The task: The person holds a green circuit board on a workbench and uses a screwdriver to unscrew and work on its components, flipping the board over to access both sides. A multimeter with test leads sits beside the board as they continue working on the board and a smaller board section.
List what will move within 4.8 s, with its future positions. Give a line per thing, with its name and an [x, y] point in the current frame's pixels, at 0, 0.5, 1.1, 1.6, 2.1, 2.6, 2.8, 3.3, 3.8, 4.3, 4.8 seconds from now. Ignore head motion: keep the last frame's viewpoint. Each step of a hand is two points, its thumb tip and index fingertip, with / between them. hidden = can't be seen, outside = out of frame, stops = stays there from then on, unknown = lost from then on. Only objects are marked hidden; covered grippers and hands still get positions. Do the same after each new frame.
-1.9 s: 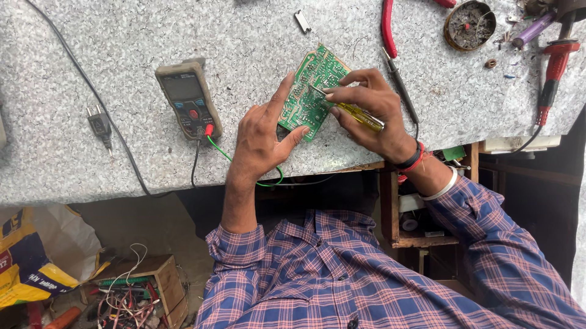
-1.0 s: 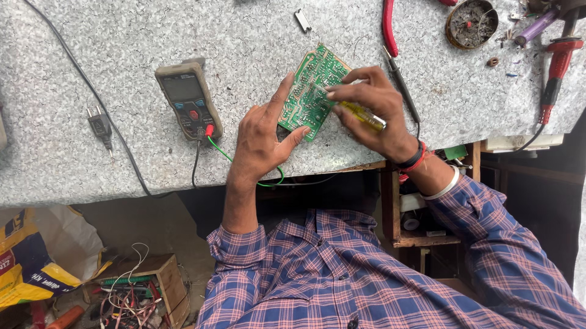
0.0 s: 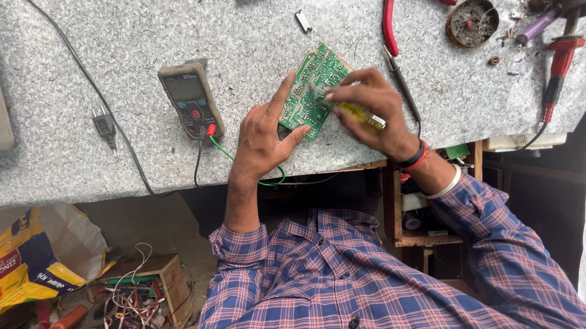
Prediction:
yellow-handled screwdriver: [351, 108] [345, 114] [348, 113] [344, 118] [350, 106] [343, 115] [344, 115] [352, 103] [358, 95] [356, 96] [351, 104]
right hand: [333, 110]/[327, 100] [335, 119]/[326, 106] [329, 120]/[324, 106] [329, 123]/[323, 110] [336, 109]/[330, 95] [333, 120]/[325, 105] [331, 119]/[324, 106] [335, 103]/[330, 91] [343, 96]/[339, 84] [339, 95]/[337, 85] [334, 107]/[332, 97]

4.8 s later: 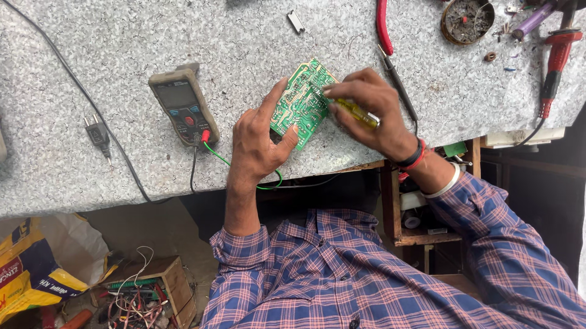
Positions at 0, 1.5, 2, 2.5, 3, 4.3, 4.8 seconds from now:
yellow-handled screwdriver: [346, 105] [349, 103] [354, 94] [351, 94] [347, 102] stops
right hand: [329, 109]/[327, 98] [333, 106]/[329, 93] [338, 95]/[334, 84] [339, 97]/[335, 83] [332, 108]/[327, 94] stops

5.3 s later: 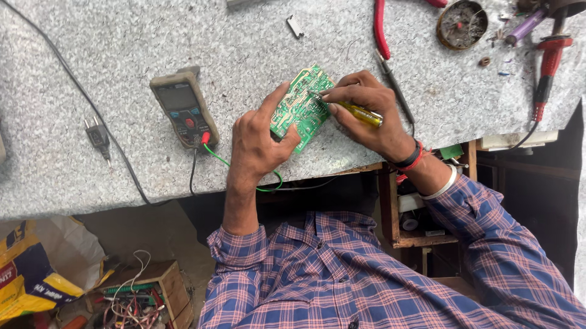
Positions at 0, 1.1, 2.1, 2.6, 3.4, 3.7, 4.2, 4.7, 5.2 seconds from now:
green circuit board: [302, 107] [303, 107] [301, 108] [302, 105] [299, 102] [297, 101] [289, 100] [285, 99] [283, 99]
yellow-handled screwdriver: [348, 108] [348, 108] [345, 110] [343, 109] [342, 107] [342, 108] [344, 112] [341, 128] [347, 120]
left hand: [293, 129]/[286, 82] [296, 126]/[287, 82] [295, 125]/[286, 81] [308, 132]/[280, 77] [304, 140]/[279, 83] [302, 137]/[273, 79] [282, 127]/[245, 74] [284, 116]/[269, 76] [300, 130]/[279, 76]
right hand: [332, 108]/[325, 99] [332, 112]/[323, 99] [329, 116]/[322, 100] [329, 115]/[322, 98] [325, 116]/[320, 96] [325, 116]/[321, 96] [327, 116]/[323, 102] [324, 135]/[317, 124] [328, 125]/[326, 114]

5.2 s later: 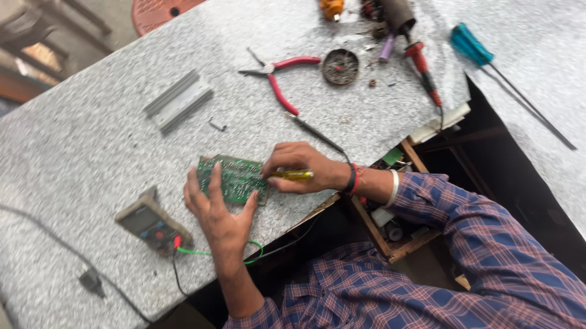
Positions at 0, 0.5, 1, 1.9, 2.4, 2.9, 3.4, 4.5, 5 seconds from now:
green circuit board: [232, 180] [234, 178] [237, 177] [230, 169] stops
yellow-handled screwdriver: [287, 175] [285, 179] [286, 175] [286, 174] [289, 177] [290, 178] [290, 180] [288, 177] [291, 192]
left hand: [259, 197]/[219, 165] [271, 203]/[220, 161] [271, 203]/[223, 161] [254, 204]/[248, 176] [250, 197]/[230, 176] [253, 192]/[219, 165] [264, 193]/[212, 162] [259, 189]/[181, 172] [259, 188]/[187, 171]
right hand: [273, 185]/[267, 178] [274, 190]/[265, 182] [276, 182]/[267, 177] [275, 184]/[267, 180] [276, 188]/[273, 183] [278, 187]/[274, 183] [279, 190]/[272, 187] [276, 183]/[269, 179] [275, 194]/[265, 190]

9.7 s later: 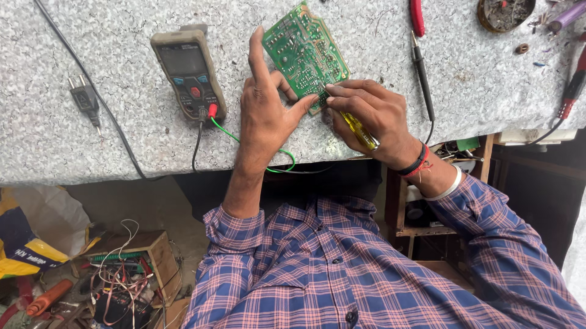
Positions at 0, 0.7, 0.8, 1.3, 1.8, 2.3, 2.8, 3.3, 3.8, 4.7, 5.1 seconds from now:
yellow-handled screwdriver: [353, 122] [357, 113] [361, 112] [356, 121] [360, 111] [360, 114] [361, 115] [361, 119] [361, 120] [364, 115] [360, 113]
left hand: [315, 97]/[257, 30] [311, 95]/[256, 30] [313, 92]/[256, 30] [310, 82]/[254, 43] [298, 81]/[250, 31] [313, 91]/[251, 27] [311, 90]/[256, 24] stops
right hand: [333, 113]/[332, 102] [338, 101]/[339, 89] [340, 103]/[340, 93] [335, 117]/[333, 106] [341, 108]/[338, 97] [341, 111]/[339, 100] [343, 110]/[339, 101] [343, 110]/[338, 101] stops

